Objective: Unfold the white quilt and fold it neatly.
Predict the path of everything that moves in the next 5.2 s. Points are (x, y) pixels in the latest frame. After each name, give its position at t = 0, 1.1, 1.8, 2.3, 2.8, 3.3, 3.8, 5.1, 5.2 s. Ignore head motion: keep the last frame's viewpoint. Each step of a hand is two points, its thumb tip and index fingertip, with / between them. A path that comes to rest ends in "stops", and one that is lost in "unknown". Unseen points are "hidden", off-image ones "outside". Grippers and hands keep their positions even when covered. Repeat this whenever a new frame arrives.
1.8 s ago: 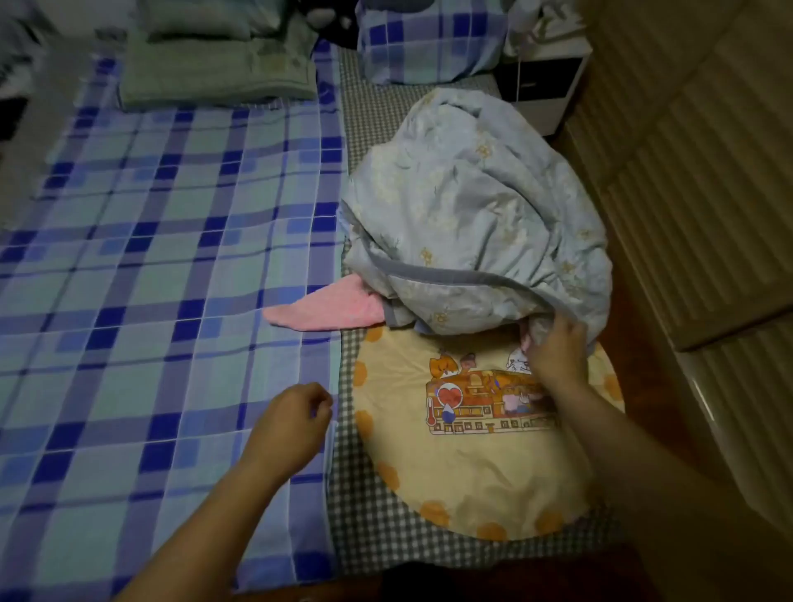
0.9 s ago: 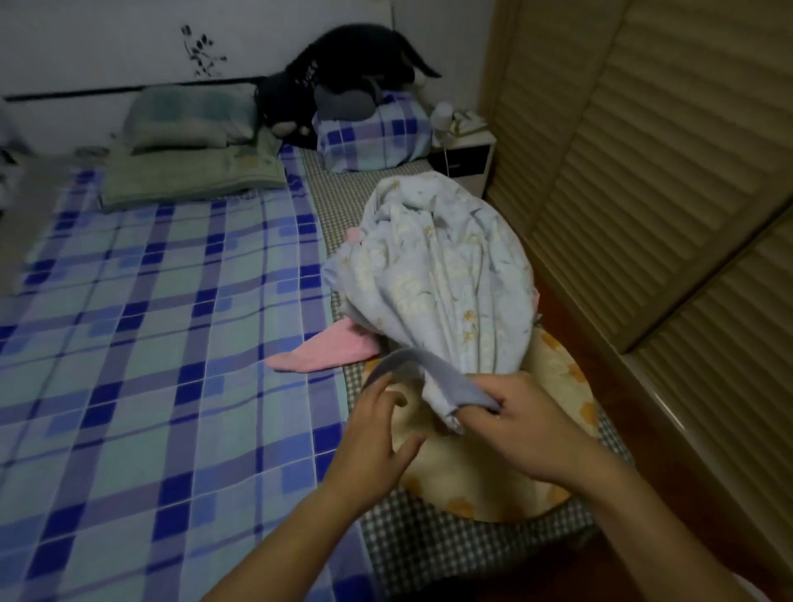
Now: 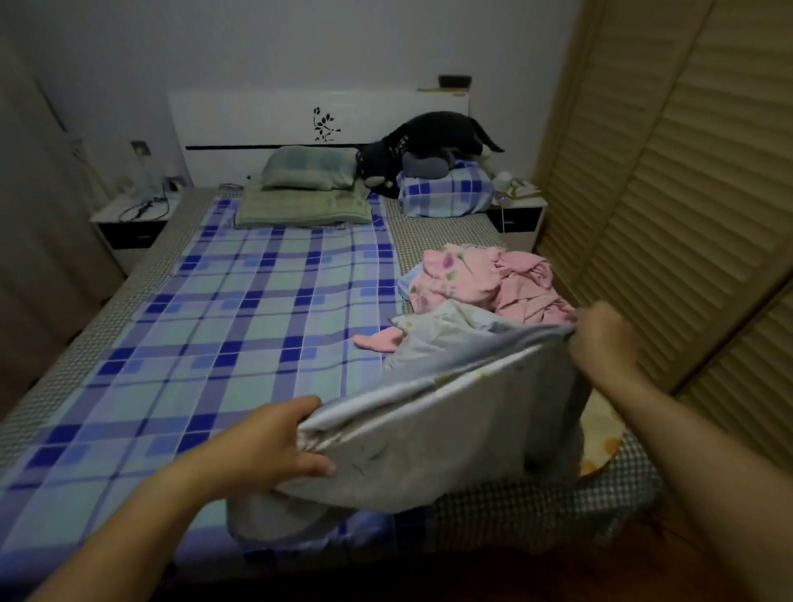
white floral quilt with grey trim: (434, 410) (464, 415) (417, 429) (384, 221) outside outside (310, 308) (369, 379) (365, 380)
left hand: (334, 472)/(328, 440) (380, 493)/(369, 511) (258, 472)/(246, 459) unknown
right hand: (575, 328)/(571, 327) (486, 491)/(483, 485) (546, 393)/(523, 364) unknown

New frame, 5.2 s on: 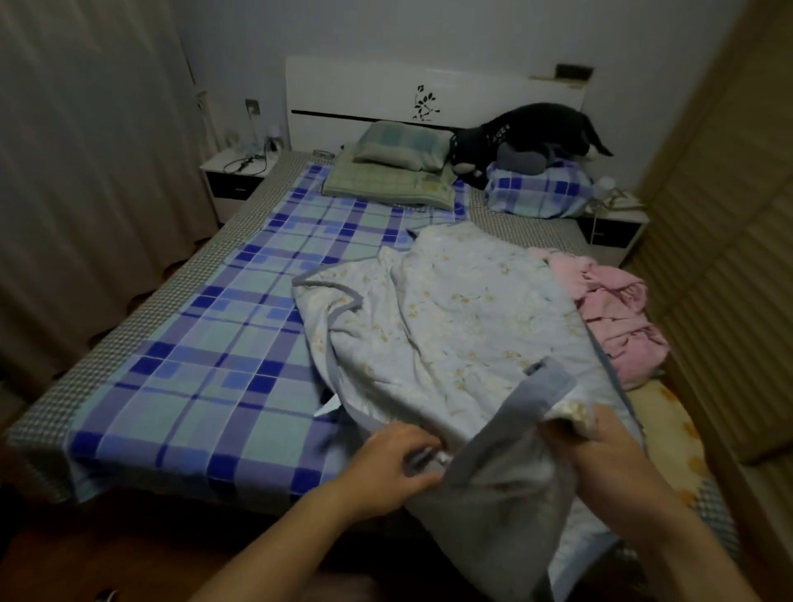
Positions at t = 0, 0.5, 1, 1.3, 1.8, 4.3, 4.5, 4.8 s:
white floral quilt with grey trim: (465, 366) (519, 383) (486, 376) (555, 363) (615, 322) hidden outside (319, 22)
left hand: (443, 472)/(443, 443) (451, 392)/(436, 402) (451, 444)/(437, 440) (434, 426)/(420, 437) (433, 362)/(436, 371) unknown
right hand: (525, 431)/(510, 416) (736, 352)/(736, 331) (546, 388)/(529, 389) (759, 231)/(763, 225) outside unknown

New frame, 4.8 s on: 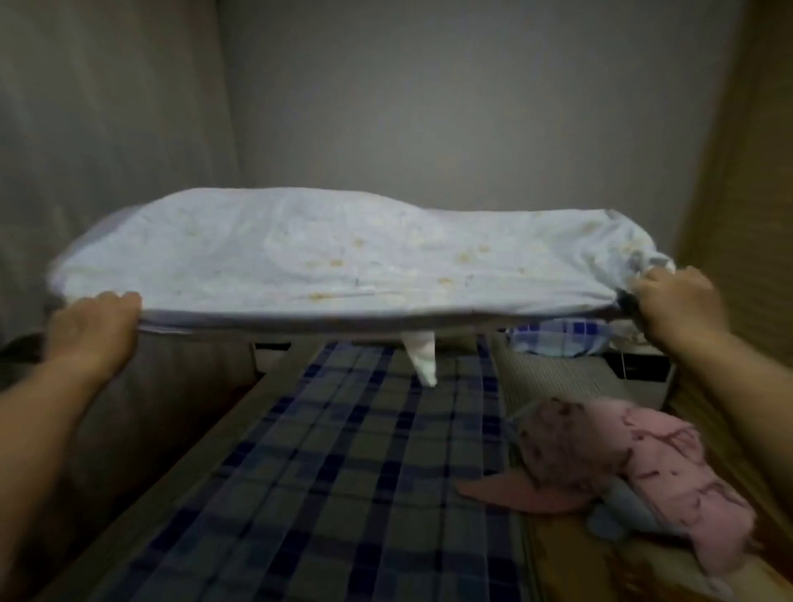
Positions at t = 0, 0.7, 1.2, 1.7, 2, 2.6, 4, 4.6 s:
white floral quilt with grey trim: (365, 263) (445, 490) (455, 501) (436, 524) (411, 578) (343, 574) (364, 573) (384, 572)
left hand: (118, 314)/(121, 313) outside outside outside outside outside outside outside
right hand: (650, 321)/(654, 309) outside/(671, 601) outside/(655, 596) outside outside outside outside outside

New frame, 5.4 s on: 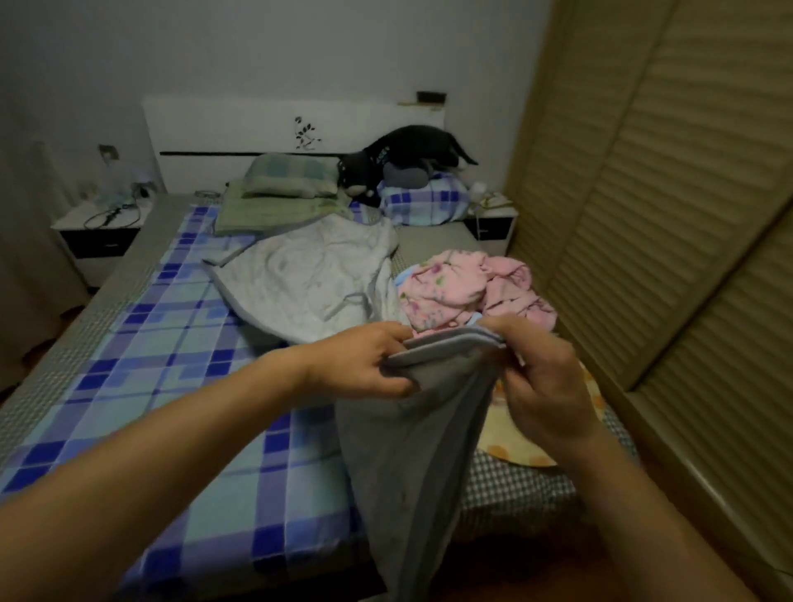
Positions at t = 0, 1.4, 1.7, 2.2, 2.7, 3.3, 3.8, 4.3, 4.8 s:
white floral quilt with grey trim: (365, 329) (453, 293) (497, 329) (464, 386) (502, 367) (445, 184) (420, 166) (450, 351) (425, 377)
left hand: (416, 384)/(398, 384) (435, 306)/(425, 285) (504, 374)/(513, 378) (527, 482)/(520, 489) (497, 405)/(483, 418) (282, 43)/(296, 40) outside (349, 326)/(350, 316) (411, 430)/(415, 429)
right hand: (493, 349)/(466, 334) (604, 10)/(591, 26) (629, 54)/(617, 58) (635, 158)/(630, 155) (755, 144)/(757, 143) (688, 45)/(688, 39) (647, 7)/(646, 8) (626, 278)/(622, 276) (614, 298)/(602, 298)

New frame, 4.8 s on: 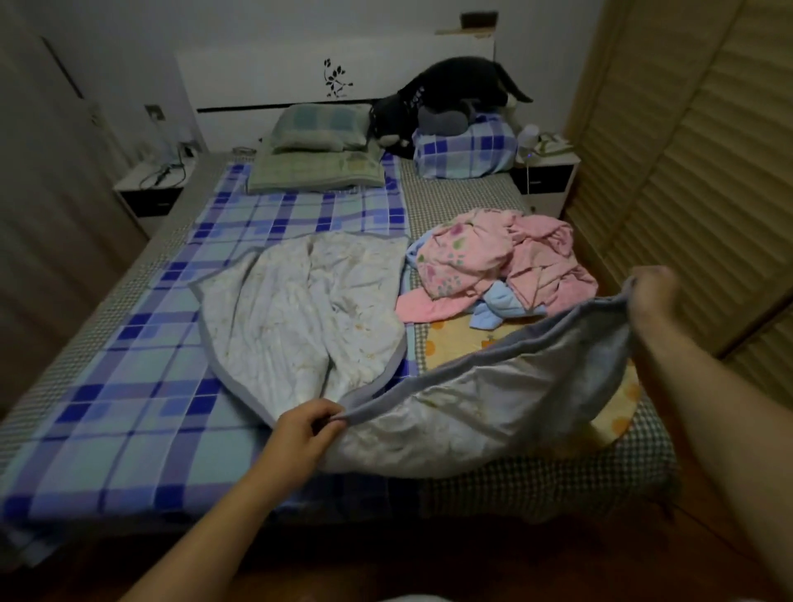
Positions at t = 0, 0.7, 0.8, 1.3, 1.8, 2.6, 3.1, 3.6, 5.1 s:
white floral quilt with grey trim: (372, 366) (323, 354) (336, 357) (461, 342) (383, 297) (436, 353) (431, 348) (412, 276) (388, 314)
left hand: (346, 424)/(350, 424) (402, 421)/(395, 410) (401, 416)/(388, 399) (434, 369)/(448, 316) (168, 95)/(159, 76) (366, 344)/(357, 343) (365, 370)/(353, 372) (205, 243)/(223, 263) (139, 217)/(136, 213)
right hand: (638, 279)/(620, 279) (423, 426)/(427, 434) (446, 390)/(442, 391) (655, 59)/(634, 35) (579, 118)/(562, 104) (432, 148)/(438, 172) (465, 81)/(477, 113) outside (538, 144)/(534, 148)

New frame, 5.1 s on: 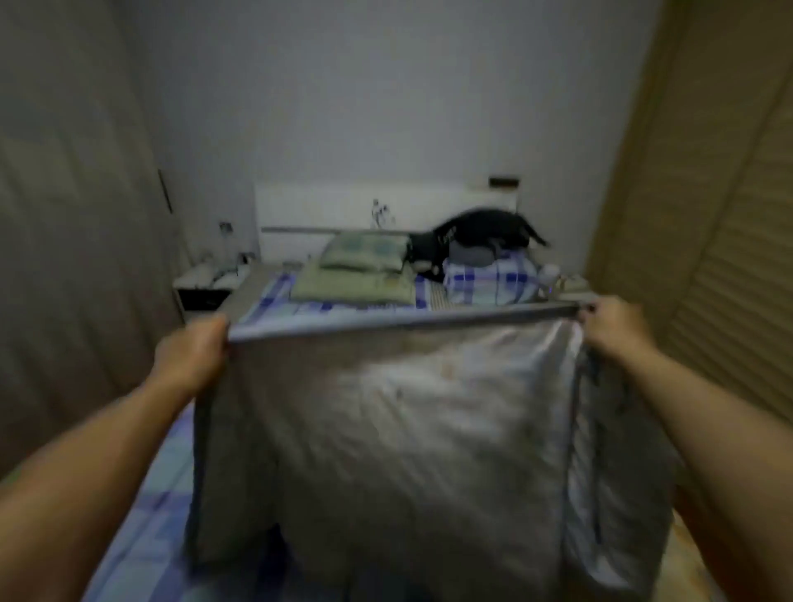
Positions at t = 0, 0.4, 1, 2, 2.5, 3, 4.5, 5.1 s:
white floral quilt with grey trim: (428, 453) (393, 133) (373, 444) (281, 514) (199, 514) (191, 523) (198, 494) (181, 553)
left hand: (224, 342)/(223, 339) outside (186, 574)/(195, 540) outside (49, 580)/(42, 588) (36, 580)/(48, 577) outside outside
right hand: (578, 314)/(573, 314) (646, 73)/(642, 75) (565, 520)/(553, 501) (275, 538)/(277, 535) (241, 518)/(246, 520) (232, 477)/(241, 487) (292, 374)/(301, 384) (105, 599)/(102, 577)

